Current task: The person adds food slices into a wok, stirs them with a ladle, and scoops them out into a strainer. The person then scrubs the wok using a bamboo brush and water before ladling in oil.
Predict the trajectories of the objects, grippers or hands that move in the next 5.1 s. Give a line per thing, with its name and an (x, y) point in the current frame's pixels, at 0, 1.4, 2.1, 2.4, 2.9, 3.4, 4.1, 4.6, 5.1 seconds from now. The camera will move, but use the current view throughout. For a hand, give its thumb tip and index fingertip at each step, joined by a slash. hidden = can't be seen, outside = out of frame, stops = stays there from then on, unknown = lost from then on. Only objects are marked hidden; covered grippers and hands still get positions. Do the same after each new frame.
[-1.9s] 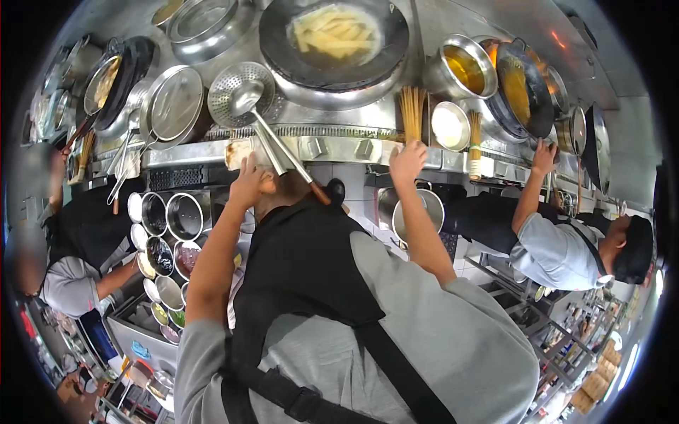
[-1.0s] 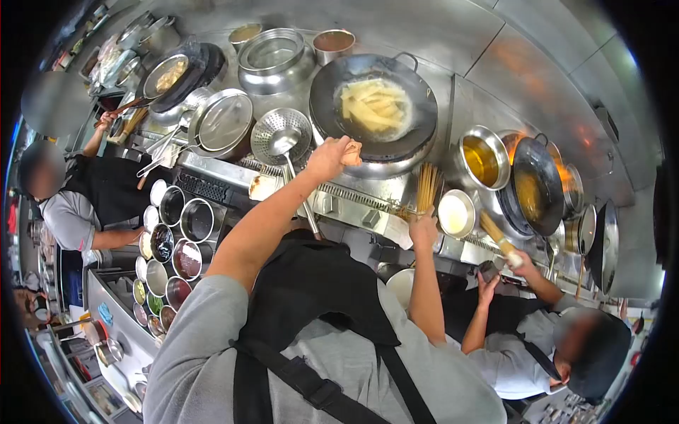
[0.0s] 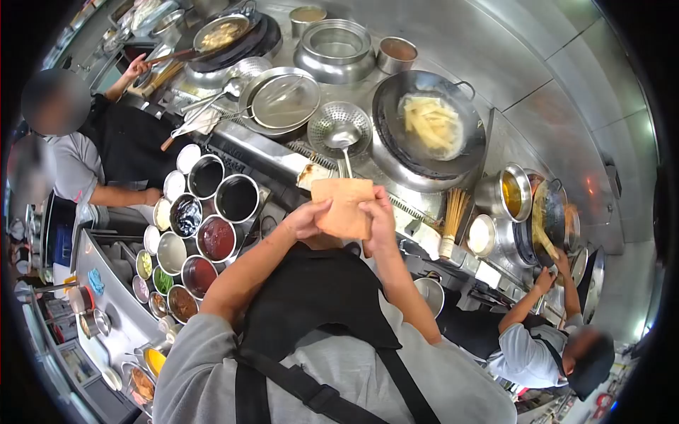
steel ladle with wooden grip: (348, 164) (372, 166) (462, 156) (460, 148) (441, 164) (470, 168) (436, 159) stops
orange cloth: (343, 207) (346, 196) (418, 161) (415, 162) (392, 175) (389, 183) (395, 171) (400, 173) (373, 196)
left hand: (327, 198)/(341, 197) (356, 187)/(353, 185) (420, 172)/(413, 156) (417, 175)/(415, 154) (401, 179)/(398, 161) (401, 170)/(394, 174) (409, 163)/(405, 158) (406, 164)/(409, 170) (386, 192)/(382, 187)
right hand: (361, 204)/(367, 194) (381, 220)/(383, 213) (462, 186)/(457, 188) (453, 170)/(451, 171) (439, 210)/(438, 211) (454, 193)/(451, 195) (422, 178)/(436, 170) (412, 172)/(411, 163) (397, 258)/(398, 255)

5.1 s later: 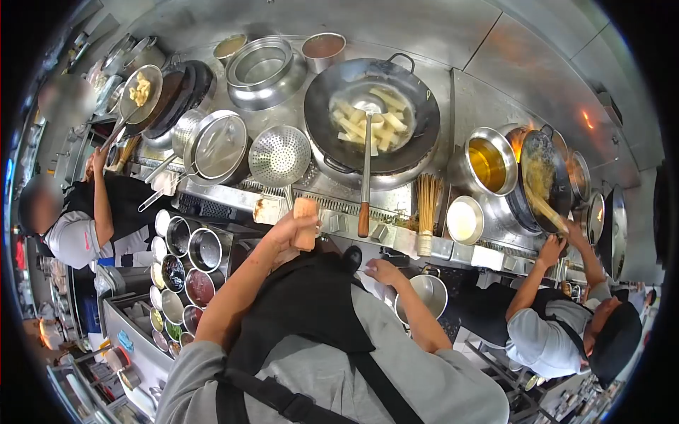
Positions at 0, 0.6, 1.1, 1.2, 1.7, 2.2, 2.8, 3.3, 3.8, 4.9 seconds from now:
black two-handled wok: (371, 114) (371, 114) (371, 114) (371, 114) (372, 115) (372, 116) (370, 121) (354, 154) (331, 159) (371, 117)
steel ladle with wooden grip: (367, 164) (367, 164) (367, 164) (367, 164) (367, 164) (367, 164) (400, 155) (424, 116) (379, 85) (431, 86)
orange cloth: (306, 224) (318, 223) (309, 227) (304, 231) (327, 178) (333, 169) (327, 182) (290, 214) (268, 231) (323, 173)
pale food slices: (370, 121) (370, 121) (370, 121) (370, 121) (370, 121) (370, 121) (370, 121) (332, 153) (296, 154) (278, 161)
left hand: (315, 217)/(316, 210) (291, 210)/(319, 206) (307, 212)/(321, 214) (305, 217)/(315, 218) (321, 154)/(333, 169) (340, 160)/(338, 165) (331, 173)/(332, 178) (295, 203)/(290, 213) (272, 219)/(265, 229) (331, 166)/(332, 171)
right hand: (367, 270)/(371, 266) (329, 223)/(339, 220) (327, 244)/(325, 233) (345, 255)/(340, 252) (389, 270)/(397, 255) (393, 271)/(400, 257) (392, 213)/(391, 204) (462, 153)/(472, 157) (421, 110)/(427, 109) (437, 172)/(442, 172)

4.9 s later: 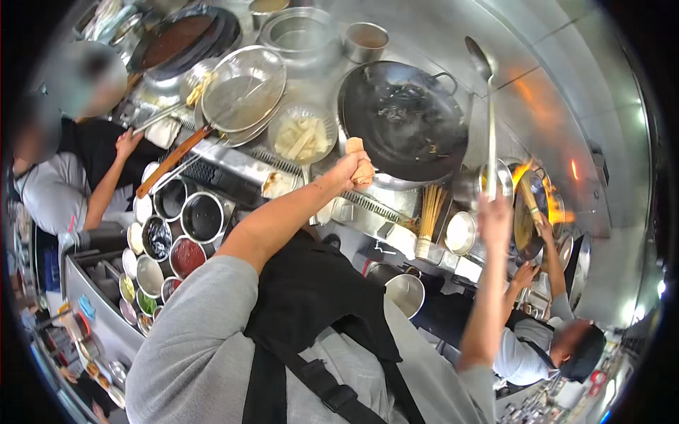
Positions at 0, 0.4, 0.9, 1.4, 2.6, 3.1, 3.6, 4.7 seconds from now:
steel ladle with wooden grip: (491, 122) (410, 150) (324, 58) (325, 53) (347, 133) (325, 54) (345, 76) (413, 153)
orange cloth: (360, 163) (362, 164) (272, 202) (268, 199) (279, 221) (263, 216) (273, 202) (291, 227)
left hand: (370, 159)/(369, 163) (372, 152)/(369, 169) (283, 198)/(279, 186) (276, 198)/(275, 184) (288, 217)/(281, 204) (274, 210)/(266, 201) (283, 197)/(279, 187) (299, 221)/(290, 210)
right hand: (482, 193)/(483, 194) (381, 216)/(381, 209) (318, 77)/(322, 84) (331, 58)/(321, 59) (365, 181)/(363, 174) (320, 69)/(324, 71) (355, 89)/(344, 86) (417, 213)/(424, 202)

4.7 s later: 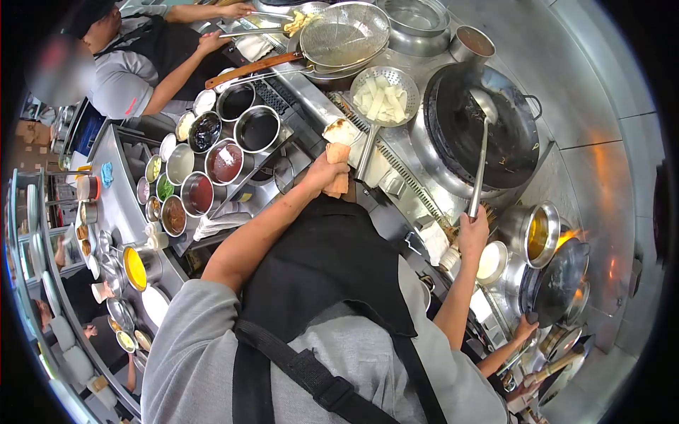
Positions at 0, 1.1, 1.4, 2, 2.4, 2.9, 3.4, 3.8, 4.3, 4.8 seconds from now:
steel ladle with wooden grip: (482, 157) (459, 143) (468, 150) (466, 142) (466, 142) (466, 146) (456, 56) (423, 30) (453, 84) (409, 136)
orange cloth: (337, 170) (325, 139) (312, 141) (280, 149) (289, 145) (329, 122) (352, 109) (332, 87) (441, 63) (411, 176)
left hand: (348, 166)/(344, 154) (333, 135)/(335, 130) (319, 140)/(321, 133) (287, 149)/(288, 137) (296, 144)/(295, 134) (337, 122)/(341, 114) (355, 120)/(363, 96) (346, 89)/(344, 82) (445, 51)/(460, 81) (421, 183)/(420, 167)
right hand: (464, 213)/(474, 205) (425, 195)/(435, 193) (444, 183)/(456, 178) (364, 82)/(365, 80) (354, 86)/(358, 86) (451, 152)/(465, 152) (435, 70)/(435, 73) (423, 36)/(418, 35) (445, 82)/(443, 87) (399, 247)/(405, 245)

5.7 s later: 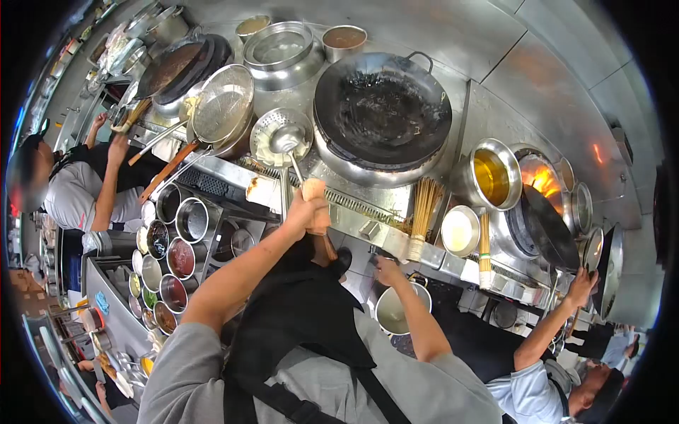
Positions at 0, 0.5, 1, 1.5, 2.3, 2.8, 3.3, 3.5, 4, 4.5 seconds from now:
orange cloth: (315, 204) (334, 153) (340, 158) (334, 160) (320, 184) (347, 163) (348, 159) (348, 160) (345, 165) (312, 171)
bamboo wok brush: (422, 217) (425, 212) (387, 90) (370, 99) (434, 109) (426, 105) (442, 99) (401, 139) (418, 112) (402, 98)
left hand: (322, 199)/(315, 188) (342, 145)/(345, 151) (348, 152)/(349, 156) (345, 156)/(349, 161) (330, 182)/(330, 176) (345, 171)/(352, 155) (338, 168)/(341, 151) (340, 171)/(342, 149) (340, 174)/(343, 148) (319, 156)/(319, 160)
right hand: (377, 268)/(383, 260) (413, 229)/(420, 225) (375, 105)/(385, 107) (369, 112)/(376, 116) (434, 126)/(438, 122) (426, 121)/(428, 119) (442, 114)/(448, 111) (417, 148)/(422, 146) (421, 123)/(427, 120) (404, 104)/(410, 104)

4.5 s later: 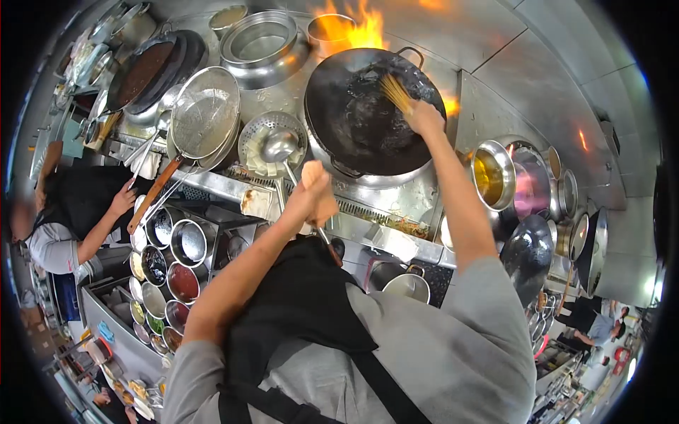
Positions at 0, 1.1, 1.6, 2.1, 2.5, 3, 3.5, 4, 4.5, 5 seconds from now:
black two-handled wok: (375, 112) (374, 110) (373, 111) (375, 113) (372, 111) (374, 112) (385, 121) (443, 130) (378, 120) (340, 105)
steel ladle with wooden grip: (297, 185) (297, 185) (297, 185) (297, 185) (297, 185) (297, 185) (297, 185) (297, 185) (297, 185) (315, 128)
orange cloth: (319, 192) (343, 171) (345, 172) (341, 186) (347, 174) (345, 174) (329, 165) (395, 146) (329, 171) (288, 202)
bamboo wok brush: (402, 100) (409, 101) (411, 98) (377, 98) (391, 92) (373, 92) (428, 164) (402, 159) (421, 216) (421, 216)
left hand: (327, 177)/(324, 178) (351, 161)/(348, 167) (353, 164)/(353, 166) (332, 162)/(344, 175) (351, 165)/(351, 167) (348, 167)/(344, 164) (339, 164)/(317, 145) (399, 168)/(377, 142) (333, 166)/(330, 161) (294, 189)/(304, 185)
right hand: (407, 110)/(412, 108) (410, 123)/(415, 115) (414, 114)/(415, 108) (383, 121)/(389, 112) (397, 102)/(401, 100) (382, 110)/(386, 105) (440, 202)/(447, 180) (409, 203)/(423, 179) (358, 246)/(362, 242) (326, 204)/(333, 207)

